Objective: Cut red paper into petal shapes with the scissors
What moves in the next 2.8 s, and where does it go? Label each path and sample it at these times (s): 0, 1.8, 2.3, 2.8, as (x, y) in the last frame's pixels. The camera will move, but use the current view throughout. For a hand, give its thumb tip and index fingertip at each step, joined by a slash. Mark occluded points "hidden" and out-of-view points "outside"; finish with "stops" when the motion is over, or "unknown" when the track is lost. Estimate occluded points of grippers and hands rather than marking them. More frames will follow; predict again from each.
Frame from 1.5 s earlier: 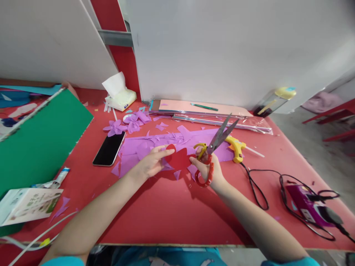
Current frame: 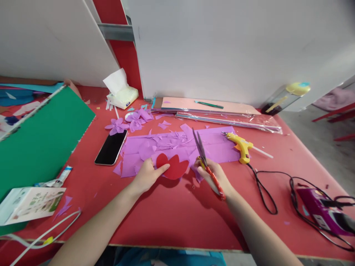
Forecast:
red petal-shaped paper with purple backing: (173, 168) (186, 160) (181, 167) (181, 165)
scissors with red and yellow handles: (205, 164) hidden hidden (200, 175)
left hand: (170, 164)/(167, 165) (179, 155)/(178, 132) (174, 159)/(177, 129) (173, 157)/(174, 128)

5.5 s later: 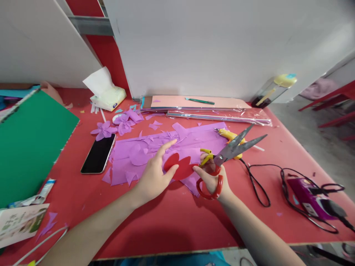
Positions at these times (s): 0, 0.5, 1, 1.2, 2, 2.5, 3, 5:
red petal-shaped paper with purple backing: (181, 168) (182, 169) (180, 170) (179, 170) (178, 170) (166, 160) (155, 158) (163, 159)
scissors with red and yellow handles: hidden hidden (216, 164) (216, 164) (216, 163) (205, 162) (198, 172) (181, 174)
left hand: (173, 164)/(175, 141) (175, 165)/(177, 148) (174, 162)/(175, 161) (173, 162)/(174, 160) (175, 162)/(175, 159) (161, 152)/(161, 147) (149, 149)/(150, 144) (155, 152)/(152, 133)

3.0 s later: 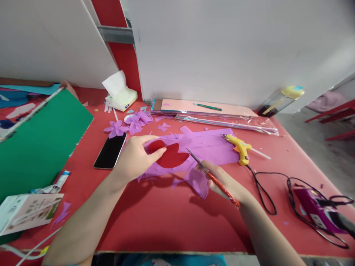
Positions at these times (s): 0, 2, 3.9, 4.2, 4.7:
red petal-shaped paper with purple backing: (169, 157) (176, 157) (177, 158) stops
scissors with red and yellow handles: (207, 173) (193, 173) stops
left hand: (164, 147)/(164, 143) (169, 150)/(166, 133) stops
right hand: (203, 182)/(198, 174) (205, 182)/(183, 186) (209, 176)/(190, 191) (211, 177)/(190, 192) (209, 175)/(190, 188)

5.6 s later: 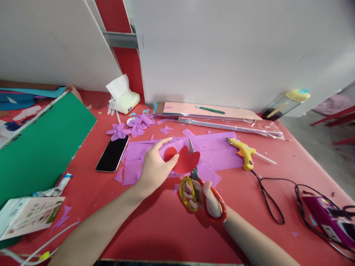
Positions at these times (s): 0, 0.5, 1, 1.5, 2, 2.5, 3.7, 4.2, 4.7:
left hand: (175, 153)/(171, 139) (175, 154)/(172, 139) (176, 153)/(173, 147) (176, 154)/(172, 157) (177, 154)/(174, 156) (176, 154)/(174, 155) (175, 153)/(171, 155) (175, 151)/(173, 149) (176, 153)/(176, 148)

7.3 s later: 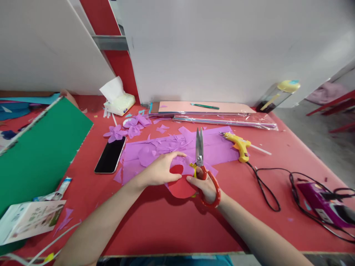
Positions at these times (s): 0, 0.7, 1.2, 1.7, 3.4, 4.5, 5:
red petal-shaped paper with purple backing: (181, 184) (183, 170) (185, 168) hidden (178, 157) (179, 160) (180, 160)
scissors with red and yellow handles: (200, 166) (207, 163) (209, 164) (206, 162) (196, 175) stops
left hand: (179, 175)/(187, 156) (180, 161)/(178, 155) (191, 167)/(188, 166) unknown
right hand: (186, 177)/(188, 179) (190, 168)/(194, 173) (192, 167)/(196, 171) (193, 164)/(194, 172) (194, 184)/(185, 183) (200, 185)/(185, 185) (195, 181)/(186, 188)

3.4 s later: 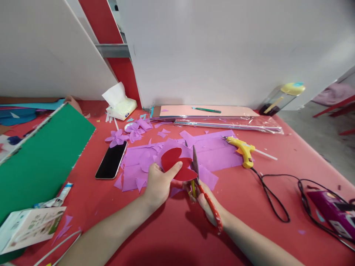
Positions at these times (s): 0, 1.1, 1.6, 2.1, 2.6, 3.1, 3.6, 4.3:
red petal-shaped paper with purple backing: (179, 164) (180, 166) (181, 167) (180, 167) (178, 165) (175, 162) (171, 160) (171, 160)
left hand: (183, 161)/(182, 169) (185, 162)/(182, 172) (184, 162)/(180, 174) (185, 162)/(182, 172) (181, 161)/(176, 174) (178, 161)/(164, 174) (176, 160)/(161, 172) (176, 160)/(166, 169)

